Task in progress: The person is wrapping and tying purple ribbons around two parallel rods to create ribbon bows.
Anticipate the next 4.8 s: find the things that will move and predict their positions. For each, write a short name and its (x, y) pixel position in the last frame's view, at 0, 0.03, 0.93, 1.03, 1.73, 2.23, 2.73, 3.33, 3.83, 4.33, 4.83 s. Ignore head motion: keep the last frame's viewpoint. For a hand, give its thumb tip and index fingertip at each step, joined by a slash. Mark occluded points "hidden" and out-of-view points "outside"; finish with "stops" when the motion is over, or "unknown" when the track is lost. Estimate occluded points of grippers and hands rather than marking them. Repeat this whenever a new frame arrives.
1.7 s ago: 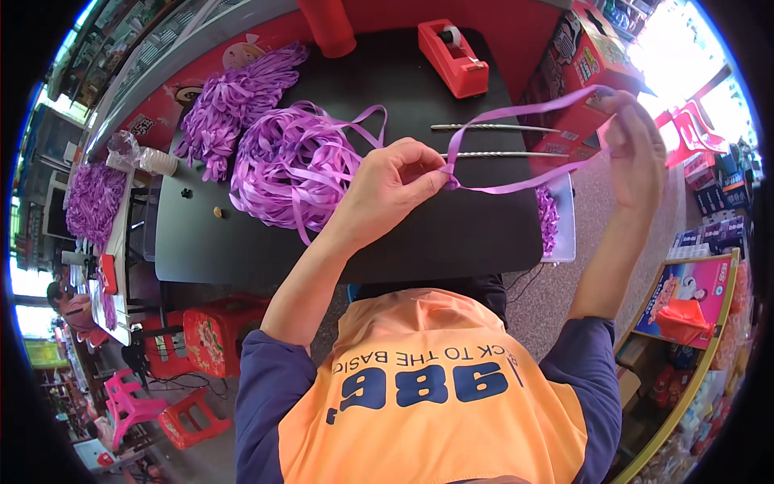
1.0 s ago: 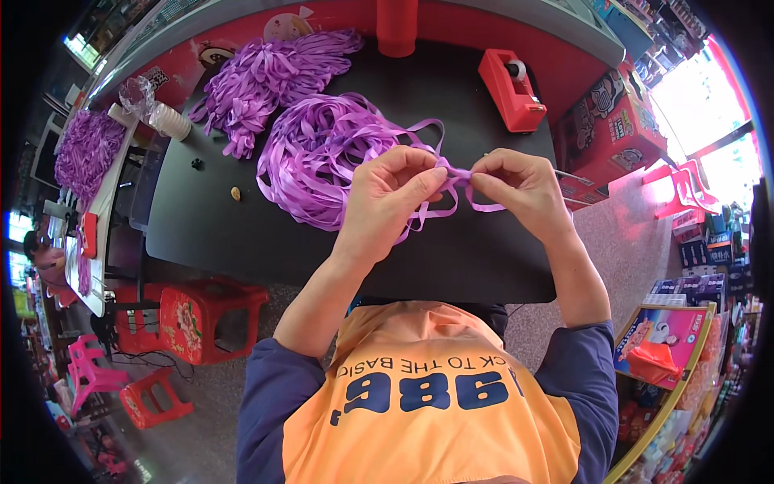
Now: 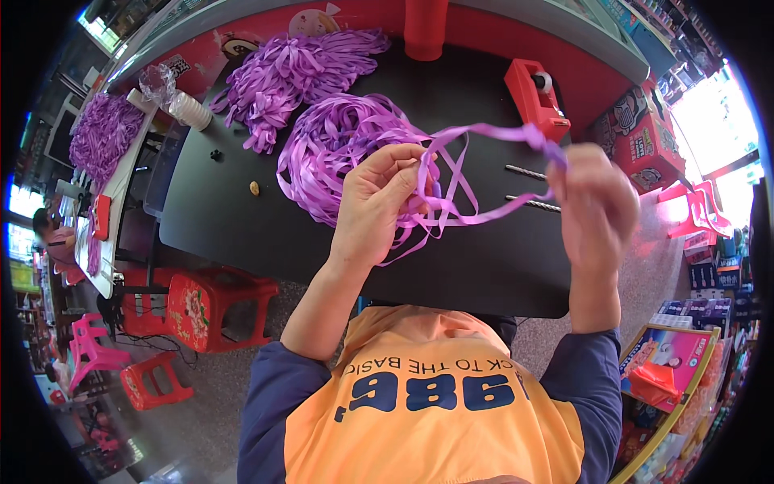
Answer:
purple ribbon loop: (508, 136) (510, 145) (486, 273) (489, 269) (465, 220) (465, 217) (494, 178) (626, 230) (629, 254) (591, 200) (585, 205)
purple ribbon loop: (435, 208) (437, 208) (424, 206) (422, 207) (431, 211) (426, 221) (415, 179) (374, 199) (394, 147) hidden hidden
left hand: (418, 163)/(429, 154) (416, 162)/(427, 152) (403, 171)/(417, 150) (399, 171)/(413, 148) (424, 178)/(431, 151) (433, 188)/(433, 159) (359, 167)/(364, 140) (229, 146)/(232, 117) (375, 101)/(385, 93) (522, 125)/(523, 98) (596, 195)/(594, 187)
right hand: (567, 185)/(550, 174) (571, 235)/(550, 219) (562, 332)/(558, 322) (574, 319)/(572, 311) (479, 203)/(477, 188) (461, 192)/(455, 173) (567, 133)/(565, 146) (723, 213)/(721, 219) (652, 214)/(646, 197) (610, 190)/(595, 183) (604, 201)/(592, 205)

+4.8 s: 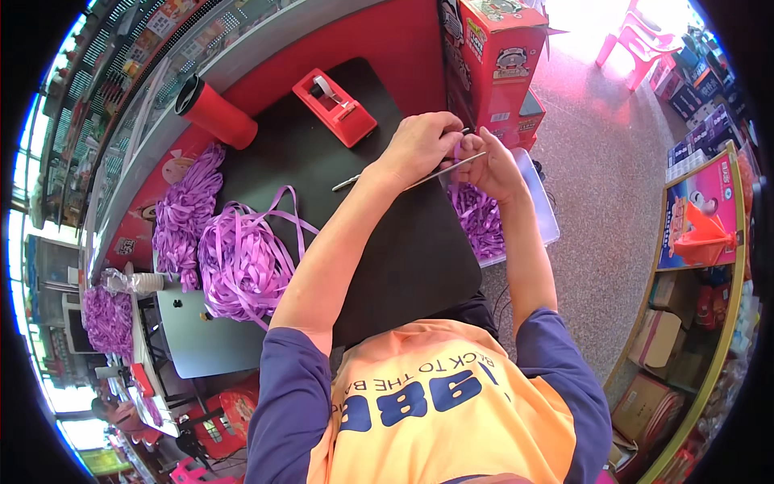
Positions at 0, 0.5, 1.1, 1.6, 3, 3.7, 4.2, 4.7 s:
purple ribbon loop: (460, 150) (438, 157) (442, 165) (440, 162) (450, 176) (445, 185) (464, 210) (504, 225)
left hand: (455, 135)/(454, 126) (420, 135)/(421, 129) (428, 142)/(428, 139) (428, 143)/(427, 139) (426, 141)/(424, 138) (426, 141)/(424, 138) (431, 139)/(428, 137) (436, 136)/(435, 137)
right hand: (486, 126)/(468, 143) (455, 163)/(448, 163) (454, 151)/(446, 145) (445, 172)/(446, 167) (482, 212)/(472, 203) (464, 225)/(466, 222) (496, 288)/(495, 282) (598, 336)/(560, 309)

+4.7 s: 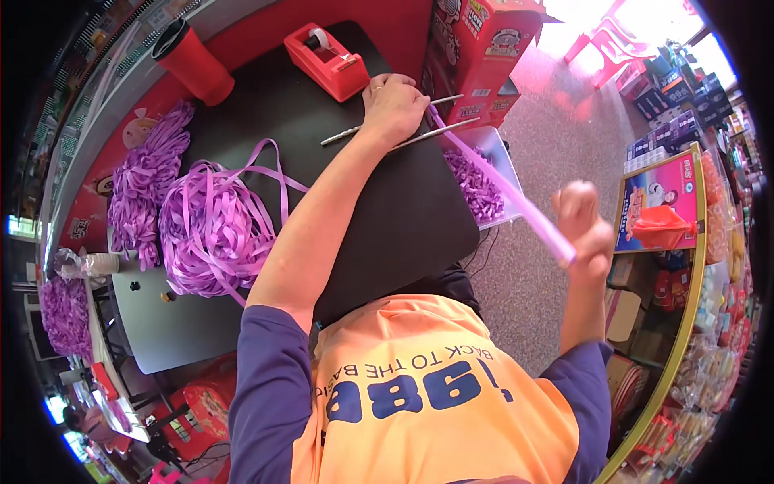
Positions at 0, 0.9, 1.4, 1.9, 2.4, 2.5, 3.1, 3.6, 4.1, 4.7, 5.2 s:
purple ribbon loop: (502, 184) (428, 117) (446, 145) (461, 142) (430, 98) (432, 108) (440, 119) (439, 118) (437, 114) (442, 117) (444, 114)
left hand: (426, 101)/(422, 103) (421, 117)/(420, 113) (426, 112)/(427, 105) (426, 110)/(426, 104) (424, 113)/(420, 105) (423, 114)/(420, 106) (423, 108)/(426, 97) (473, 126)/(495, 145) (437, 117)/(476, 126) (453, 120)/(477, 119) (453, 120)/(475, 131)
right hand: (606, 279)/(569, 257) (396, 50)/(383, 64) (472, 198)/(461, 200) (543, 167)/(492, 177) (441, 46)/(413, 65) (436, 67)/(413, 80) (478, 124)/(450, 139) (479, 102)/(452, 132) (478, 109)/(454, 133) (349, 41)/(356, 50) (361, 33)/(368, 39)

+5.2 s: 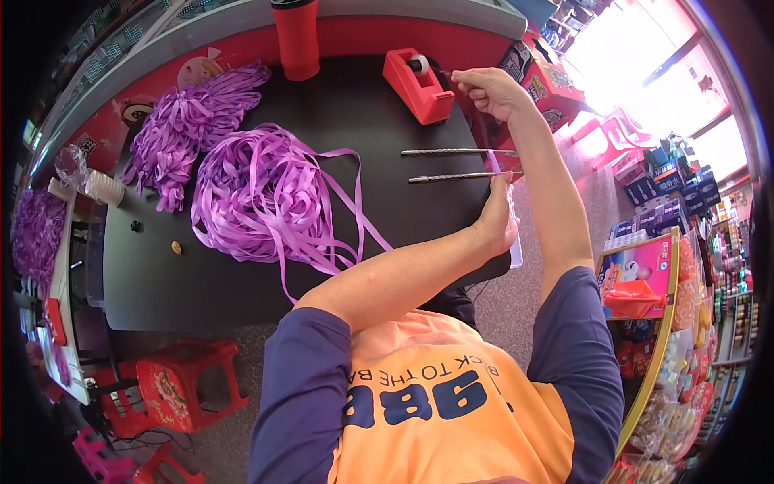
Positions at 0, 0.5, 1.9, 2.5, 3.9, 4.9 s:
piece of clear tape: (441, 73) (437, 89) (531, 193) (530, 196) (490, 155) hidden
left hand: (507, 168)/(509, 183) (511, 171)/(527, 172) (527, 200)/(494, 169) (528, 198)/(489, 168) (528, 204)/(501, 167) (526, 205)/(501, 170)
right hand: (455, 75)/(455, 82) (447, 98)/(450, 108) (548, 176)/(528, 196) (540, 200)/(534, 197) (489, 162)/(499, 163) (489, 163)/(473, 155)

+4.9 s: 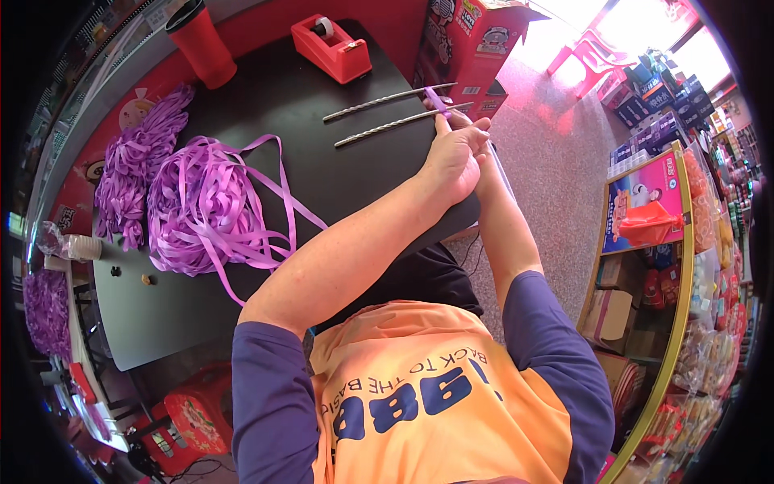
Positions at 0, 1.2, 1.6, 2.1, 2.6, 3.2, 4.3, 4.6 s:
left hand: (487, 137)/(452, 107) (485, 138)/(454, 106) (486, 137)/(458, 105) (484, 132)/(458, 101) (484, 132)/(456, 106) (482, 132)/(465, 107) (475, 141)/(438, 124) (476, 142)/(436, 127)
right hand: (442, 105)/(424, 103) (443, 103)/(428, 99) (456, 103)/(439, 97) (458, 84)/(452, 97) (441, 105)/(430, 110) (455, 91)/(438, 101) (428, 117)/(422, 108) (431, 123)/(427, 114)

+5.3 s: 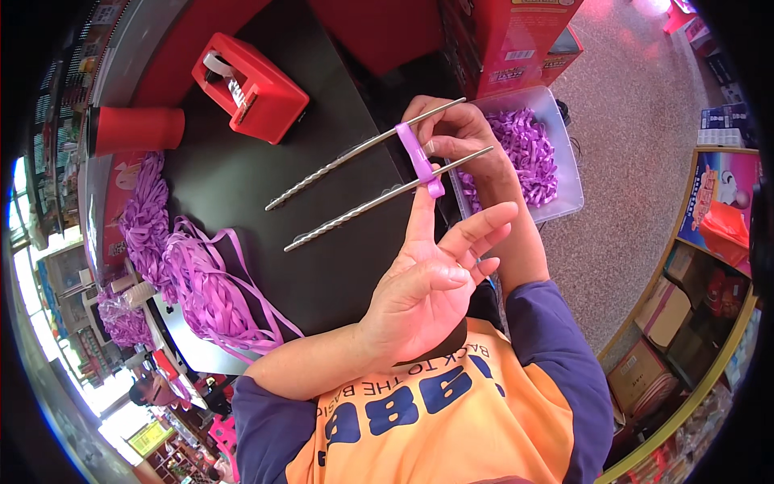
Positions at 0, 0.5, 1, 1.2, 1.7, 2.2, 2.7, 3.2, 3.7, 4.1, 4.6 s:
purple ribbon loop: (418, 159) (418, 156) (419, 154) (420, 155) (422, 154) (425, 151) (433, 145) (441, 134) (446, 130) (447, 128) (452, 125)
right hand: (423, 152)/(422, 146) (444, 148)/(438, 144) (454, 111)/(441, 134) (456, 114)/(445, 137) (424, 141)/(427, 152) (399, 151)/(404, 155) (503, 109)/(511, 113) (447, 130)/(462, 117) (460, 114)/(479, 108) (441, 108)/(464, 103) (429, 114)/(433, 110)

